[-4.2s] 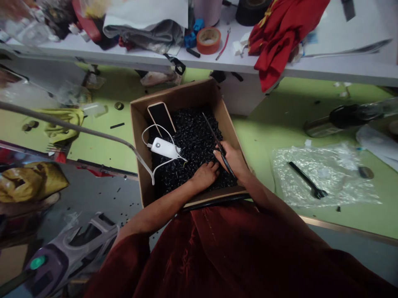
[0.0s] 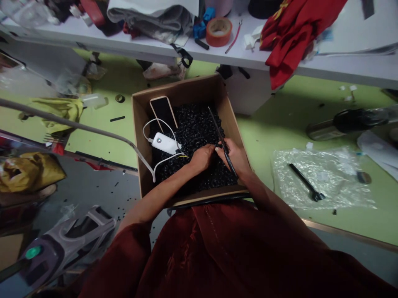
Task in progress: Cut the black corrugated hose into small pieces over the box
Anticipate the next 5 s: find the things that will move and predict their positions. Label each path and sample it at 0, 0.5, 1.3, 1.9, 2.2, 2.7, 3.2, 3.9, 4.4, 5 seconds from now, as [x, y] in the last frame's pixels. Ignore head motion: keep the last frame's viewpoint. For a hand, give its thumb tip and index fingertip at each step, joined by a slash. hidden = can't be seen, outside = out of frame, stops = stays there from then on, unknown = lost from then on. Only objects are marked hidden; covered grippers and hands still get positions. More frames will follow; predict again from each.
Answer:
large black-handled scissors: [223, 143] [221, 143] [214, 151] [214, 151] [214, 151] [214, 151] [215, 152] [216, 153] [220, 145] [220, 145]
left hand: [212, 154]/[216, 155] [205, 135]/[202, 135] [196, 133]/[193, 134] [198, 134]/[194, 134] [201, 138]/[197, 136] [202, 137]/[198, 136] [203, 138]/[199, 137] [203, 138]/[198, 138] [204, 139]/[203, 134] [206, 140]/[201, 138]
right hand: [218, 148]/[218, 143] [214, 150]/[216, 142] [207, 159]/[210, 145] [209, 156]/[210, 150] [208, 159]/[209, 148] [207, 160]/[208, 146] [210, 156]/[210, 150] [216, 156]/[215, 154] [217, 150]/[217, 146] [217, 150]/[217, 144]

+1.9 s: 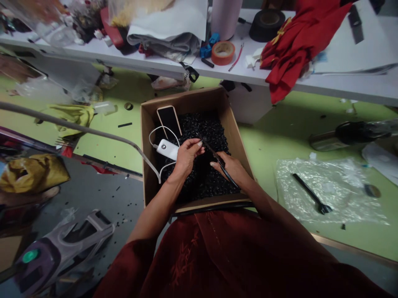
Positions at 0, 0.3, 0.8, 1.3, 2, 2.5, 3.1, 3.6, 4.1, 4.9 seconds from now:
large black-handled scissors: [218, 158] [218, 158] [217, 158] [219, 159] [220, 160] [223, 153] stops
left hand: [203, 142]/[199, 141] [205, 145]/[202, 143] [207, 145]/[202, 144] [208, 146]/[204, 145] [207, 146]/[202, 146] [208, 147]/[207, 142] [210, 147]/[205, 146] [218, 165]/[219, 166] [220, 172]/[223, 171] [211, 146]/[210, 144]
right hand: [212, 164]/[213, 158] [211, 166]/[212, 156] [211, 167]/[212, 154] [213, 164]/[213, 158] [219, 164]/[218, 161] [220, 158]/[220, 154] [220, 158]/[221, 152] stops

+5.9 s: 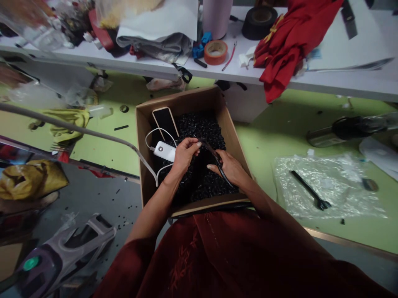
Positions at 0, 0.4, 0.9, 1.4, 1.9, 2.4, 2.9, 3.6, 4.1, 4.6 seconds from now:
bundle of black corrugated hose: [213, 210] [213, 210] [213, 210] [213, 210] [213, 210] [213, 210] [213, 210] [213, 210] [237, 211] [237, 214]
left hand: [202, 144]/[198, 142] [203, 145]/[200, 145] [204, 146]/[201, 146] [204, 145]/[201, 146] [203, 146]/[200, 147] [204, 145]/[202, 143] [203, 144]/[201, 142] [238, 201]/[229, 194] [245, 220]/[246, 206] [245, 222]/[243, 214]
right hand: [210, 166]/[213, 153] [209, 166]/[212, 154] [213, 164]/[213, 160] [218, 164]/[216, 161] [218, 164]/[216, 162] [218, 160]/[217, 157] [218, 159]/[218, 155] [219, 158]/[219, 153] [218, 159]/[218, 153] [215, 162]/[216, 156]

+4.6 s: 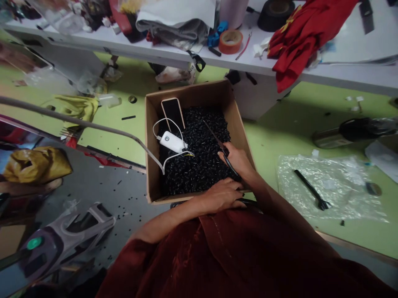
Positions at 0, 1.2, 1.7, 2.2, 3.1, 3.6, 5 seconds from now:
large black-handled scissors: [223, 149] [224, 148] [221, 151] [219, 153] [215, 151] [215, 152] [220, 147]
bundle of black corrugated hose: [239, 202] [201, 173] [191, 188] [188, 187] [184, 185] [182, 186] [186, 179]
left hand: [247, 208]/[245, 202] [217, 141]/[219, 139] [205, 149]/[204, 141] unknown
right hand: [221, 152]/[221, 148] [220, 155]/[215, 151] [215, 162]/[212, 148] [213, 162]/[213, 150] [211, 158]/[211, 153] [212, 160]/[211, 156] [215, 154]/[215, 150]

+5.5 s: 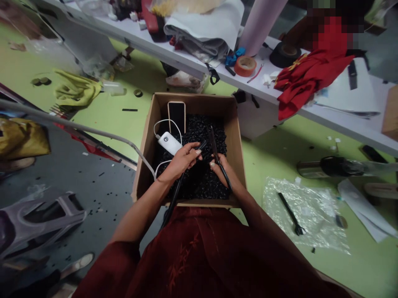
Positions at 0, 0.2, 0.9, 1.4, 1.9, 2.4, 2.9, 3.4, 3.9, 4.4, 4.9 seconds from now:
large black-handled scissors: [216, 157] [215, 159] [213, 161] [213, 162] [212, 162] [215, 161] [215, 158] [213, 161] [212, 163] stops
bundle of black corrugated hose: [178, 185] [177, 187] [174, 193] [174, 193] [172, 192] [171, 188] [174, 185] stops
left hand: [202, 151]/[202, 145] [199, 150]/[201, 146] [200, 153]/[202, 146] [200, 154]/[203, 148] [199, 155]/[202, 150] [199, 151]/[200, 148] [202, 150]/[203, 152] [202, 150]/[201, 156] [203, 152]/[201, 158] [203, 154]/[200, 160] [202, 153]/[198, 160]
right hand: [210, 164]/[212, 157] [210, 166]/[210, 158] [207, 168]/[208, 159] [209, 168]/[208, 165] [209, 168]/[209, 168] [210, 166]/[211, 166] [210, 164]/[210, 158] [206, 170]/[207, 159] [206, 170]/[207, 160] [210, 170]/[208, 166] [211, 171]/[209, 169]

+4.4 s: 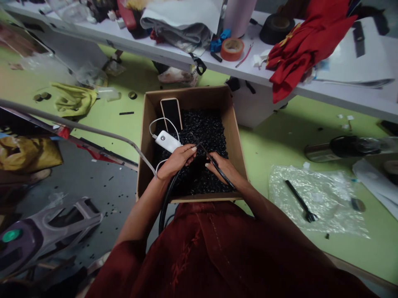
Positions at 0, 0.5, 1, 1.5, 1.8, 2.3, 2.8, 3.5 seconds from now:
large black-handled scissors: [210, 157] [210, 158] [212, 155] [213, 153] [213, 153] [214, 151] [215, 151] [217, 150]
bundle of black corrugated hose: [172, 184] [172, 184] [173, 185] [183, 184] [187, 184] [188, 179] [190, 192] [196, 174]
left hand: [198, 149]/[196, 156] [198, 149]/[194, 156] [200, 150]/[201, 151] [203, 159]/[210, 152] [206, 160]/[210, 150] [204, 151]/[206, 149] [220, 147]/[223, 131] [198, 166]/[195, 150]

